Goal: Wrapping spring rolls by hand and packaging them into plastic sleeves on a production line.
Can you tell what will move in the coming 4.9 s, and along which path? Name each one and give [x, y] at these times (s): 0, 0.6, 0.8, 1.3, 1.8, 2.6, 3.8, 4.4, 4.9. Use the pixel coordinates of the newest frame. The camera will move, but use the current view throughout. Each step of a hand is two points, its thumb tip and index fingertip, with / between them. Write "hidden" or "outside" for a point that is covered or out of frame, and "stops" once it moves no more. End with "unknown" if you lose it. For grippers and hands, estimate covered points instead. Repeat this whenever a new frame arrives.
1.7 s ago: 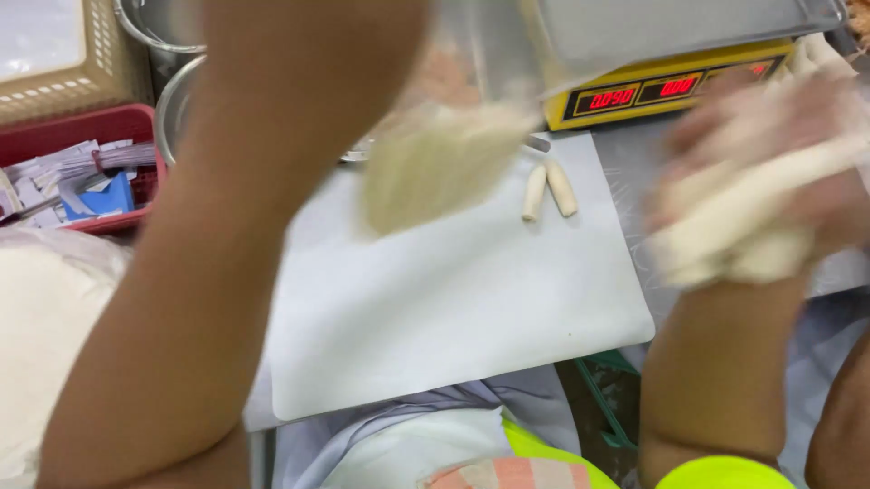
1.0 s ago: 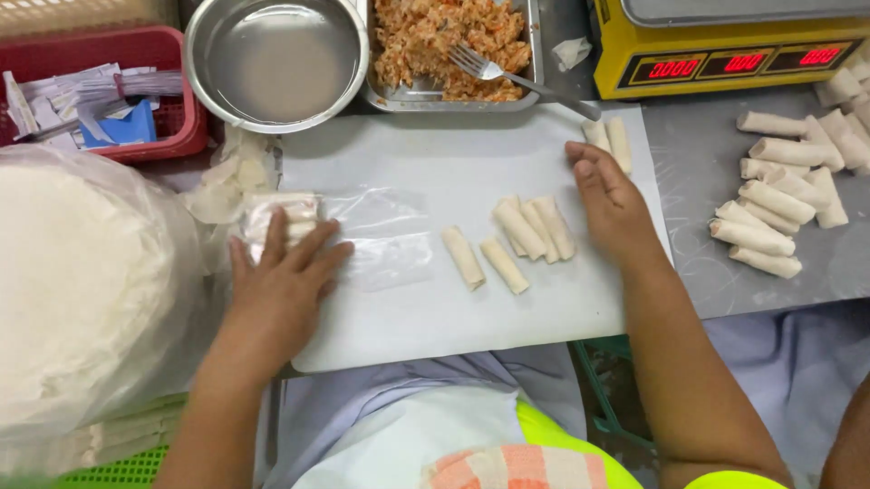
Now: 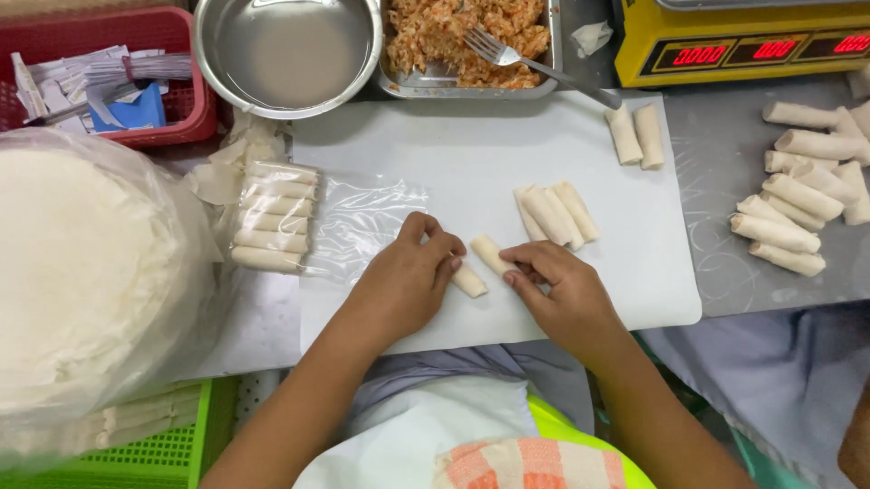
spring roll: [465, 277] [466, 279] [467, 280] [448, 288] [464, 296] [461, 305] [477, 295] [467, 297] [457, 299]
spring roll: [493, 257] [497, 258] [489, 268] [467, 277] [476, 282] [472, 290] [490, 280] [497, 289] [473, 290]
spring roll: [529, 223] [529, 223] [529, 223] [529, 223] [533, 222] [479, 269] [503, 265] [510, 276] [490, 282]
spring roll: [546, 216] [546, 216] [546, 216] [546, 216] [547, 215] [510, 242] hidden [520, 264] [508, 275]
spring roll: [564, 219] [564, 219] [564, 219] [564, 219] [564, 219] [564, 219] [556, 213] [535, 234] [529, 257]
spring roll: [578, 211] [578, 211] [578, 211] [578, 211] [578, 211] [578, 211] [575, 202] [553, 238] [540, 233]
left hand: [454, 259]/[454, 257] [443, 261]/[451, 257] [439, 265]/[447, 251] [437, 257]/[454, 256] [445, 304]/[461, 258] [487, 307]/[467, 244] [511, 307]/[491, 243] [508, 249]/[507, 227] [514, 221]/[512, 221]
right hand: [509, 276]/[504, 257] [508, 289]/[505, 272] [506, 289]/[501, 269] [467, 317]/[462, 306] [541, 243]/[557, 213] [491, 295]/[488, 278] [558, 240]/[568, 221] [540, 254]/[544, 228] [539, 256]/[543, 235]

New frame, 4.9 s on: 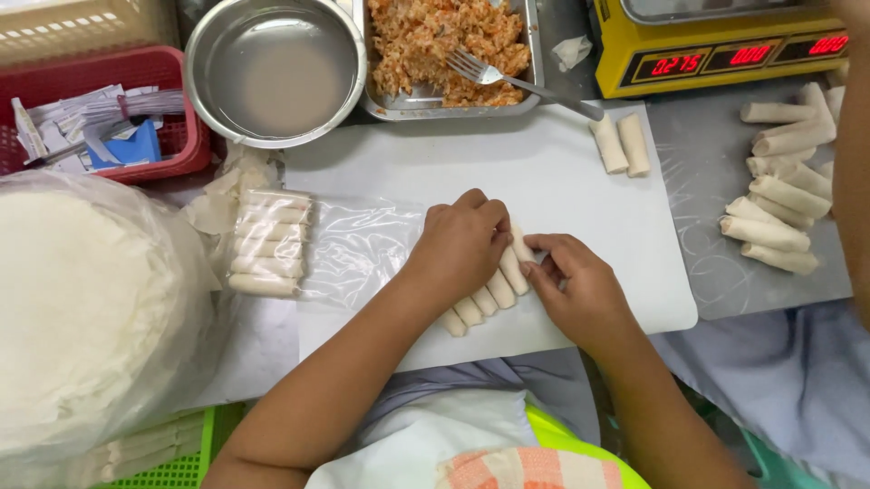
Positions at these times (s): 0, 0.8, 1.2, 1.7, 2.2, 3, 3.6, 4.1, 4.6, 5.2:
spring roll: [450, 321] [450, 321] [450, 315] [466, 316] [471, 312] [462, 321] [472, 297] [472, 293] [463, 294] [485, 315]
spring roll: [466, 308] [466, 308] [466, 303] [470, 296] [474, 292] [473, 295] [473, 276] [474, 275] [464, 276] [491, 298]
spring roll: [483, 299] [483, 299] [481, 291] [473, 279] [477, 273] [475, 277] [475, 258] [474, 257] [459, 258] [492, 282]
spring roll: [499, 287] [494, 275] [496, 277] [477, 262] [479, 257] [476, 260] [475, 241] [474, 240] [454, 242] [491, 266]
spring roll: [514, 270] [511, 258] [506, 259] [475, 248] [473, 243] [472, 246] [466, 228] [469, 225] [460, 227] [478, 254]
spring roll: [522, 247] [526, 252] [516, 247] [476, 234] [466, 227] [472, 229] [459, 211] [453, 209] [454, 212] [480, 238]
left hand: [502, 233]/[500, 233] [478, 247]/[481, 237] [454, 348]/[491, 267] [436, 237]/[438, 192] [443, 235]/[454, 198] [439, 224]/[447, 201] [435, 231]/[432, 195] [436, 219]/[435, 177] [424, 210]/[435, 182] [323, 252]/[303, 210]
right hand: [529, 266]/[532, 245] [512, 265]/[520, 231] [524, 253]/[516, 223] [529, 221]/[510, 195] [505, 219]/[494, 192] [481, 332]/[478, 317] [472, 215]/[469, 200] [468, 208]/[458, 202] [448, 327]/[439, 219] [469, 320]/[488, 239]

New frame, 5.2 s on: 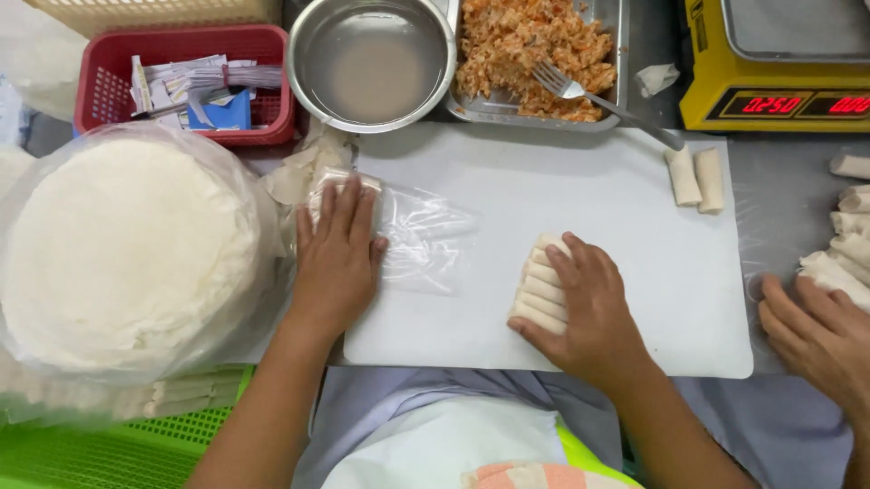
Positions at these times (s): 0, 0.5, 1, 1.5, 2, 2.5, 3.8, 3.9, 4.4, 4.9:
clear plastic sleeve of spring rolls: [381, 231] [374, 215] [371, 224] [372, 227] [374, 227] [378, 235] [386, 258] [384, 261] [375, 261] [374, 258]
spring roll: [538, 321] [509, 333] [484, 349] [441, 311] [434, 310] [428, 309] [386, 331] [386, 331] [355, 297] [369, 304]
spring roll: [542, 306] [511, 318] [479, 334] [444, 296] [437, 295] [430, 295] [398, 318] [397, 319] [374, 295] [388, 299]
spring roll: [545, 291] [511, 303] [472, 319] [445, 280] [440, 280] [435, 280] [409, 304] [409, 306] [393, 292] [404, 292]
spring roll: [546, 274] [511, 286] [464, 305] [451, 266] hidden hidden [420, 291] [417, 291] [410, 286] [418, 284]
spring roll: [548, 258] [510, 270] [456, 290] [459, 252] hidden hidden [430, 280] [425, 275] hidden hidden
spring roll: [552, 243] [512, 256] [459, 275] [464, 241] hidden hidden [440, 270] [434, 263] hidden hidden
left hand: [383, 235]/[371, 192] [424, 288]/[437, 266] [417, 284]/[437, 270] [409, 312]/[406, 291] [404, 312]/[397, 288] [408, 319]/[407, 307] [398, 362]/[376, 339] [388, 355]/[382, 341] [375, 367]/[377, 361] [424, 312]/[387, 284]
right hand: [514, 325]/[548, 247] [490, 347]/[515, 258] [477, 376]/[460, 286] [430, 330]/[447, 277] [419, 317]/[416, 260] [434, 329]/[435, 255] [454, 327]/[463, 294] [419, 359]/[420, 309] [395, 330]/[408, 264] [454, 321]/[441, 288]

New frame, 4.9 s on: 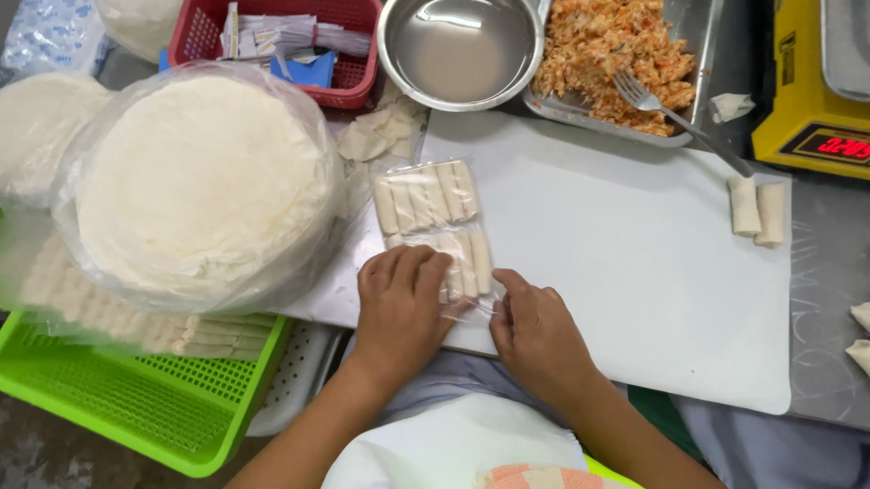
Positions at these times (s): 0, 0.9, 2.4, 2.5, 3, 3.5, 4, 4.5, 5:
clear plastic sleeve of spring rolls: [434, 235] [458, 252] [469, 258] stops
spring roll: [423, 278] [441, 294] [465, 314] [464, 314] [469, 310] [473, 309] [477, 310] [484, 315] [476, 310]
spring roll: [442, 277] [460, 288] [475, 299] [475, 299] [479, 295] [483, 294] [487, 295] [495, 302] [486, 296]
spring roll: [459, 272] [472, 277] [487, 288] [487, 288] [492, 283] [496, 282] [499, 282] [505, 288] [496, 283]
spring roll: [474, 267] [485, 267] [497, 276] [497, 276] [500, 270] [505, 268] [508, 270] [513, 273] [507, 267]
spring roll: hidden [496, 255] [506, 262] [506, 261] [509, 256] [514, 254] [511, 251] [522, 256] [514, 252]
spring roll: hidden [510, 246] [518, 247] [518, 247] [519, 242] stops
left hand: [474, 296]/[444, 262] [473, 350]/[476, 353] [469, 247]/[455, 231] [470, 246]/[456, 231] [465, 229]/[455, 211] [484, 238]/[471, 212] [494, 252]/[485, 222] [502, 251]/[498, 243] [478, 250]/[471, 219]
right hand: [499, 311]/[493, 275] [495, 320]/[489, 290] [534, 308]/[532, 297] [540, 311]/[531, 295] [566, 299]/[534, 277] [566, 291]/[538, 265] [559, 299]/[531, 280] [558, 306]/[538, 300] [540, 315]/[518, 306]

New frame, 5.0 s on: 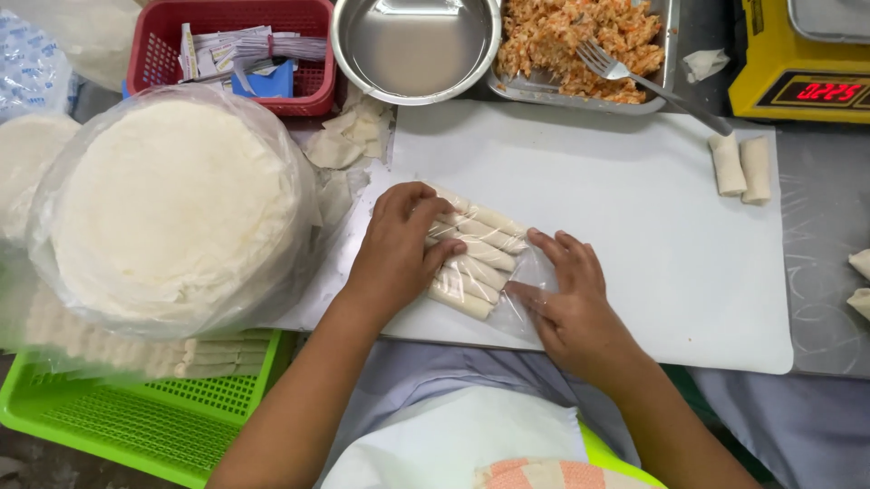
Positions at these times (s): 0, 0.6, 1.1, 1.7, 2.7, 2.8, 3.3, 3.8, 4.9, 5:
clear plastic sleeve of spring rolls: [455, 253] [458, 253] [456, 254] [470, 255] [473, 239] [466, 251] [395, 474] [26, 462] [5, 452] [5, 452]
left hand: [458, 242]/[447, 212] [478, 280]/[463, 233] [492, 271]/[489, 228] [519, 262]/[518, 196] [565, 352]/[532, 297] [532, 328]/[530, 301] outside outside [48, 344]/[26, 357] [75, 361]/[15, 342]
right hand: [528, 300]/[505, 293] [521, 307]/[499, 304] [545, 290]/[514, 275] [578, 281]/[542, 244] [605, 259]/[566, 239] [598, 267]/[545, 252] [423, 454]/[372, 428] [315, 378]/[302, 369] [342, 333]/[335, 329] [347, 330]/[340, 331]

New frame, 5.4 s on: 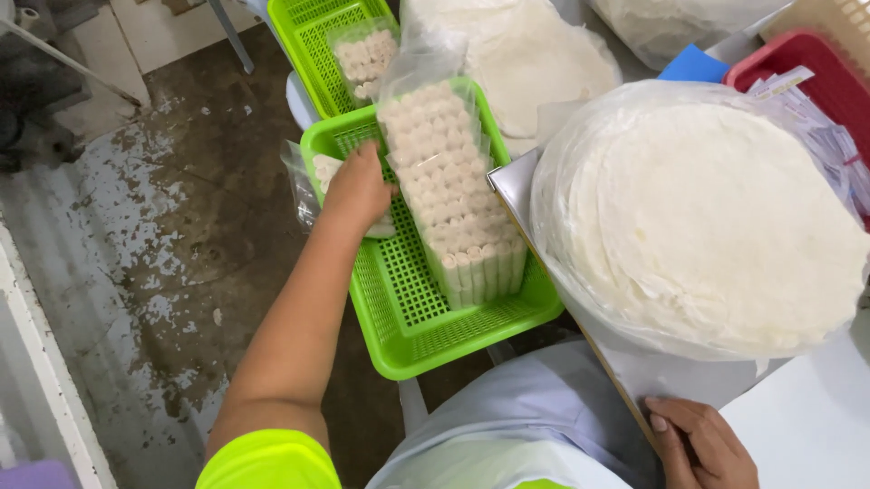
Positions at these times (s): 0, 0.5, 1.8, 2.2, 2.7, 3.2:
clear plastic sleeve of spring rolls: [483, 274] [483, 274] [494, 283] [373, 223] [354, 189] [355, 183]
left hand: [396, 191]/[376, 149] [422, 233]/[419, 210] [487, 281]/[482, 284] [358, 221]/[356, 226] [338, 180]/[316, 191] [317, 167]/[314, 172]

